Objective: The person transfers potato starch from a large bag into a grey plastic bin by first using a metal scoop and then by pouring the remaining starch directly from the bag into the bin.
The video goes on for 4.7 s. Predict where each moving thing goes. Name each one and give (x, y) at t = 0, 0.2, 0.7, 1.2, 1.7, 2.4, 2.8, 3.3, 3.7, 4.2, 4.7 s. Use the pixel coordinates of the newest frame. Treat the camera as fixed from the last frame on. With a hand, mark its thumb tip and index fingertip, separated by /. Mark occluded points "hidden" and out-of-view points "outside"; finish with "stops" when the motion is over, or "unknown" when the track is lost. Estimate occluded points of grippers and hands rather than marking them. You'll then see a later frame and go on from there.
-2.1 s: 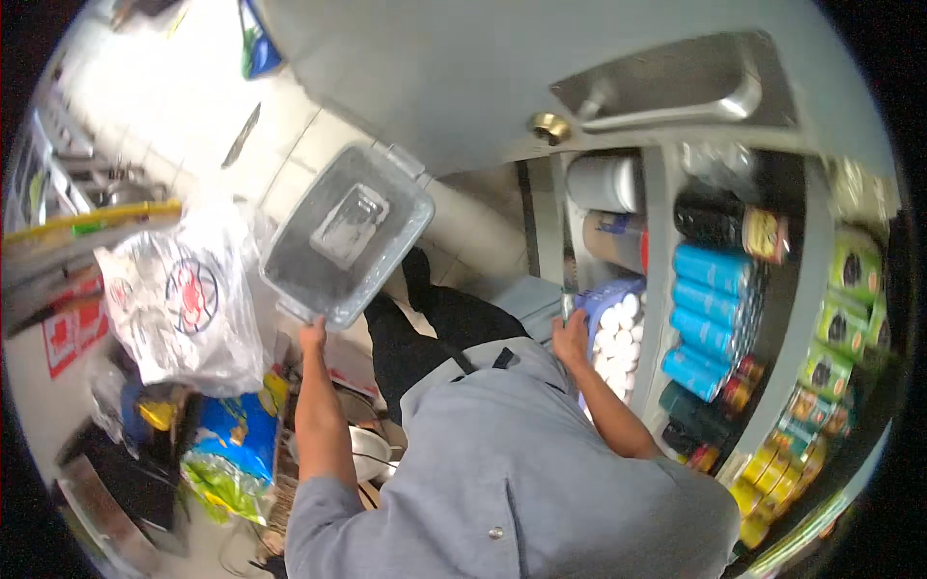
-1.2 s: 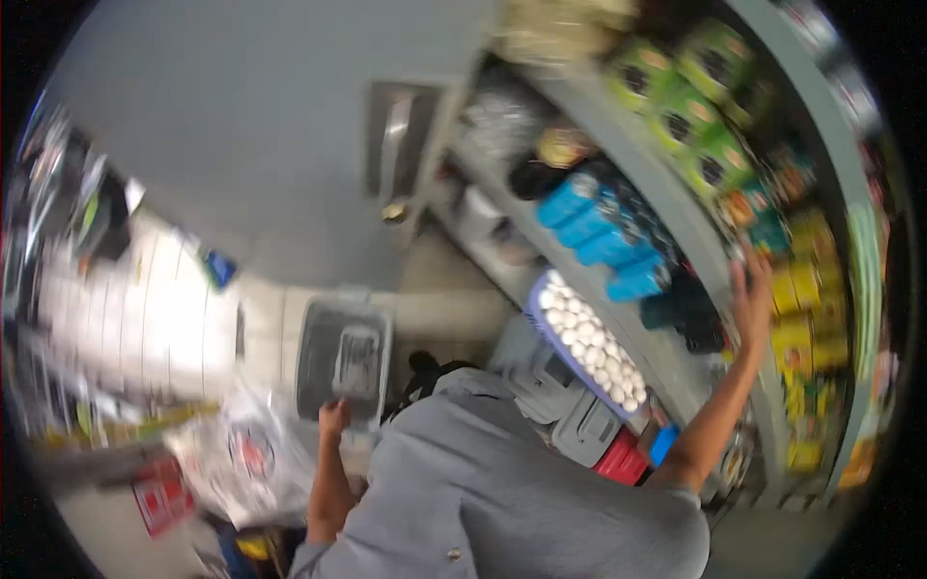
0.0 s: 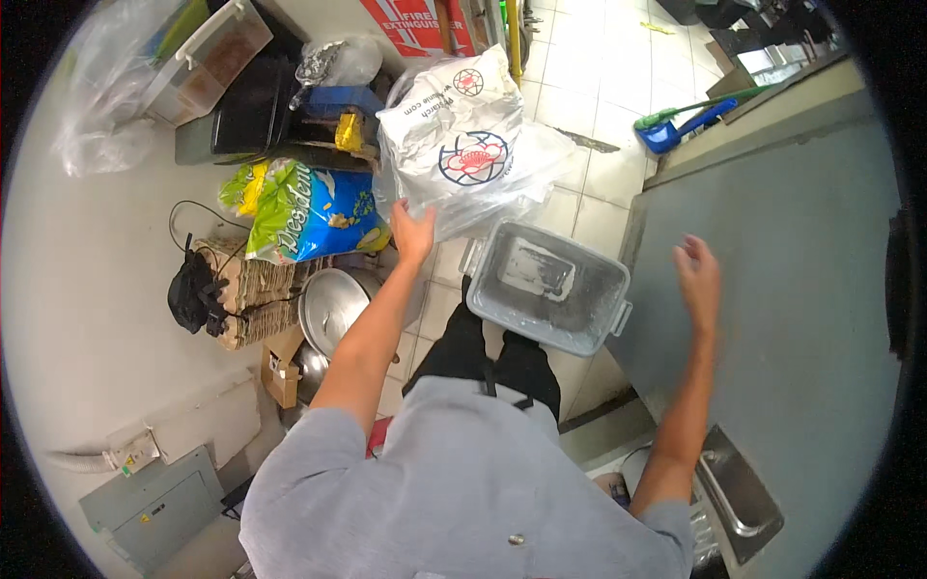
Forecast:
large white potato starch bag: (456, 133) (456, 133) (456, 133) (456, 133) (456, 133) (456, 133) (456, 133) (453, 126) (476, 137) (466, 132) (459, 151)
clear plastic bag: (507, 195) (490, 207) (460, 231) (484, 236) (485, 244) (531, 229) (482, 242) (465, 220) stops
left hand: (432, 211)/(407, 198) (448, 230)/(447, 206) (432, 249)/(427, 230) (464, 250)/(467, 238) (448, 251)/(445, 237) (433, 260)/(432, 248) (442, 248)/(443, 235) (424, 137)/(381, 141) (420, 124)/(405, 134) (433, 115)/(397, 125) (420, 152)/(398, 162)
right hand: (681, 252)/(688, 241) (575, 196)/(582, 178) (555, 183)/(557, 184) (540, 210)/(550, 216) (534, 175)/(534, 174) (553, 205)/(556, 206) (543, 165)/(548, 159) (476, 87)/(501, 84) (504, 101)/(518, 105) (482, 91)/(503, 91) (487, 127)/(495, 115)

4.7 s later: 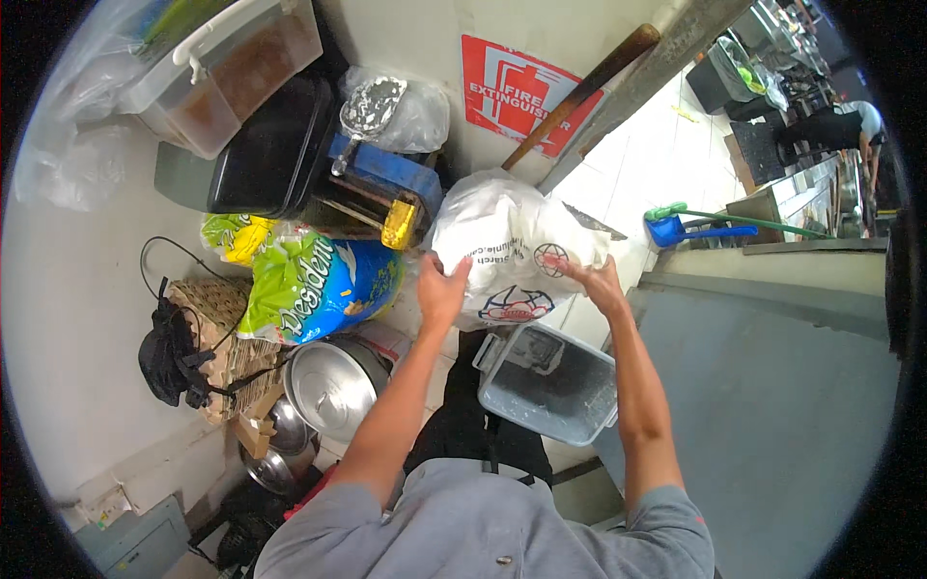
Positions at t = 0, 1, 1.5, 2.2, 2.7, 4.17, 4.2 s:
large white potato starch bag: (510, 261) (498, 254) (512, 255) (503, 257) (507, 262) (494, 288) (497, 288)
clear plastic bag: (478, 188) (482, 218) (482, 196) stops
left hand: (471, 256)/(439, 256) (480, 250)/(464, 241) (475, 248)/(458, 240) (454, 228)/(423, 238) (454, 239)/(449, 249) (423, 304)/(425, 295) (424, 305)/(425, 294)
right hand: (563, 262)/(568, 241) (509, 172)/(514, 163) (585, 221)/(613, 219) (547, 231)/(573, 239) (560, 251)/(561, 245) (578, 285)/(578, 270) (582, 285)/(581, 270)

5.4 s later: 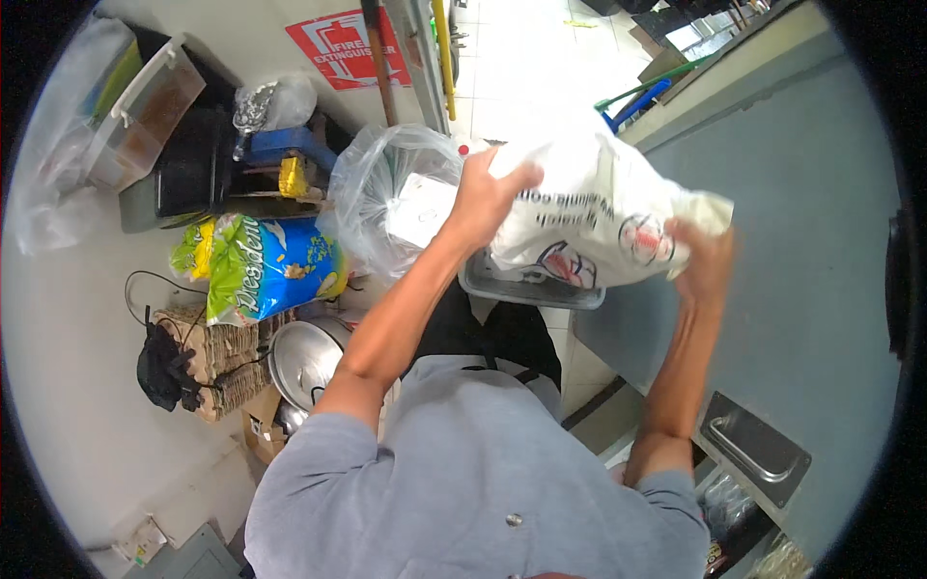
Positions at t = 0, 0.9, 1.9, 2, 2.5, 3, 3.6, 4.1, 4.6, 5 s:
large white potato starch bag: (594, 210) (566, 285) (548, 321) (542, 320) (540, 314) (524, 304) (537, 300) (527, 307) (527, 304) (521, 309)
left hand: (536, 172)/(537, 162) (526, 330)/(518, 322) (519, 377)/(510, 368) (518, 387)/(506, 380) (528, 399)/(516, 390) (536, 398)/(531, 381) (492, 261)/(472, 270) (490, 247)/(469, 267) (466, 250)/(481, 265) (466, 255)/(480, 271)
right hand: (675, 225)/(680, 203) (618, 368)/(619, 367) (589, 401)/(596, 392) (581, 401)/(590, 389) (582, 392)/(593, 383) (591, 390)/(594, 379) (587, 402)/(596, 405) (631, 293)/(617, 294) (585, 257)/(566, 272) (586, 278)/(571, 286)

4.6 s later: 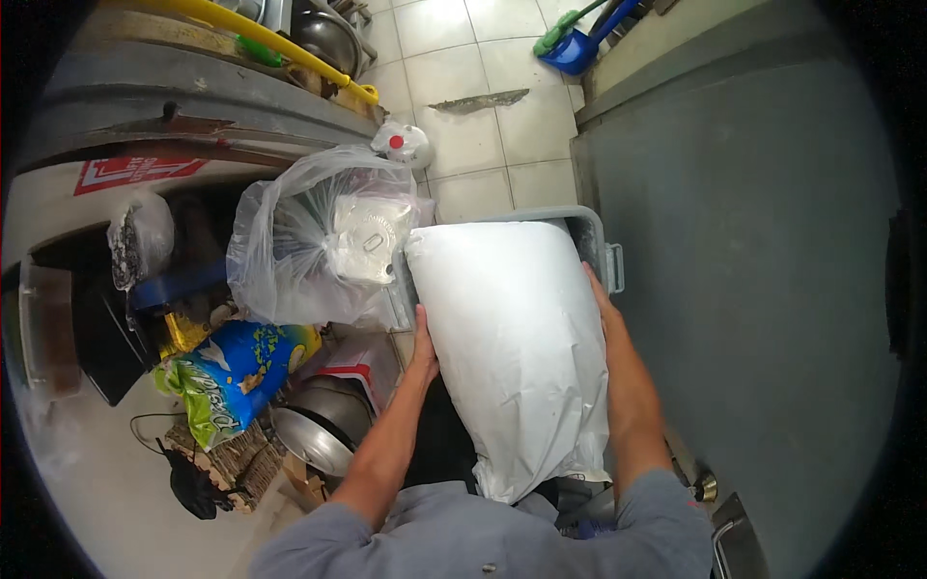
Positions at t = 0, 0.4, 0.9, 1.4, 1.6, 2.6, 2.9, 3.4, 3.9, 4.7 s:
grey plastic bin: (584, 243) (584, 243) (584, 243) (584, 243) (584, 243) (584, 243) (424, 234) (433, 255) (461, 327) (527, 356)
large white potato starch bag: (514, 347) (507, 357) (528, 358) (531, 263) (530, 252) (514, 204) (531, 217) (518, 257) (524, 305) (500, 286)
left hand: (419, 307)/(449, 305) (418, 318)/(449, 317) (429, 312)/(463, 312) (426, 240)/(463, 236) (423, 244)/(456, 235) (412, 191)/(458, 188) (425, 230)/(410, 235) (420, 237)/(397, 206) (437, 308)/(405, 289) (471, 367)/(456, 345)
right hand: (585, 264)/(564, 278) (590, 291)/(574, 294) (624, 318)/(605, 312) (651, 246)/(629, 234) (646, 233)/(626, 222) (617, 143)/(602, 146) (624, 175)/(622, 179) (531, 297)/(604, 270) (551, 304)/(604, 242) (549, 300)/(578, 261)

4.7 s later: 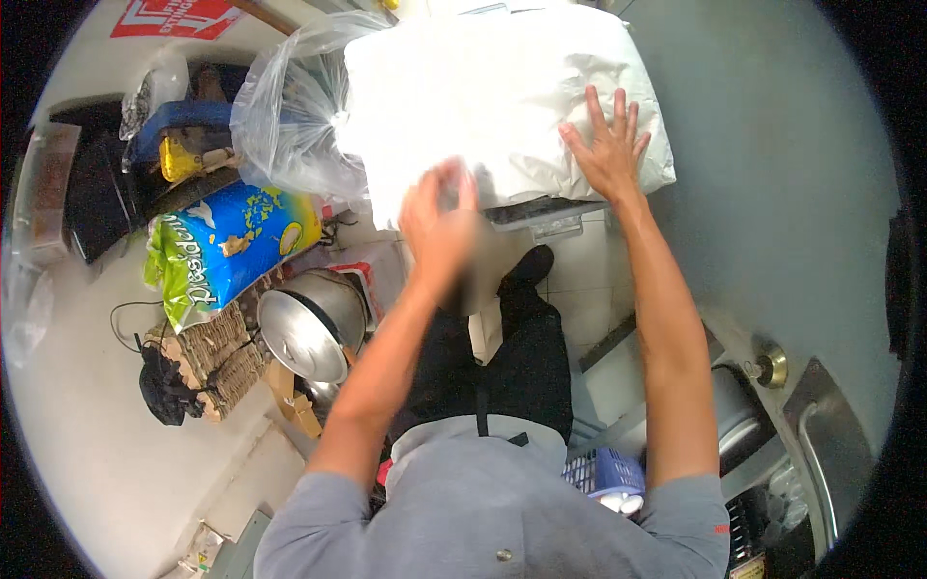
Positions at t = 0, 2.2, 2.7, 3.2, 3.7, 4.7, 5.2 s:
large white potato starch bag: (507, 113) (511, 98) (517, 100) (541, 99) (518, 110) stops
left hand: (475, 190)/(457, 167) (477, 228)/(478, 203) (467, 224)/(460, 208) (470, 206)/(470, 188) (459, 176)/(455, 182) (397, 18)/outside (424, 22)/(415, 19)

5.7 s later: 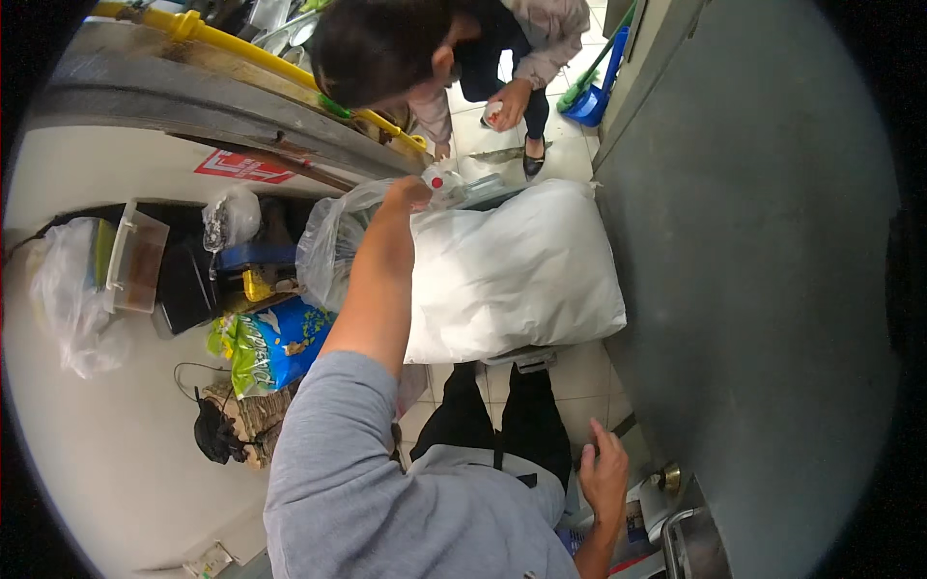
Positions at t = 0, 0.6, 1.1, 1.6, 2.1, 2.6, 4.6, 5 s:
metal kitchen knife: outside outside outside outside (504, 517) (521, 410) (531, 343) (531, 348)
left hand: (418, 204)/(418, 205) (450, 308)/(455, 277) (427, 300)/(434, 267) (452, 314)/(455, 282) (500, 311)/(496, 251) (492, 294)/(491, 238) (495, 288)/(499, 237) (494, 287)/(499, 237)
right hand: (591, 448)/(596, 422) (532, 512)/(558, 493) outside outside (494, 533)/(507, 528) (519, 435)/(525, 441) (531, 353)/(539, 359) (529, 360)/(537, 367)

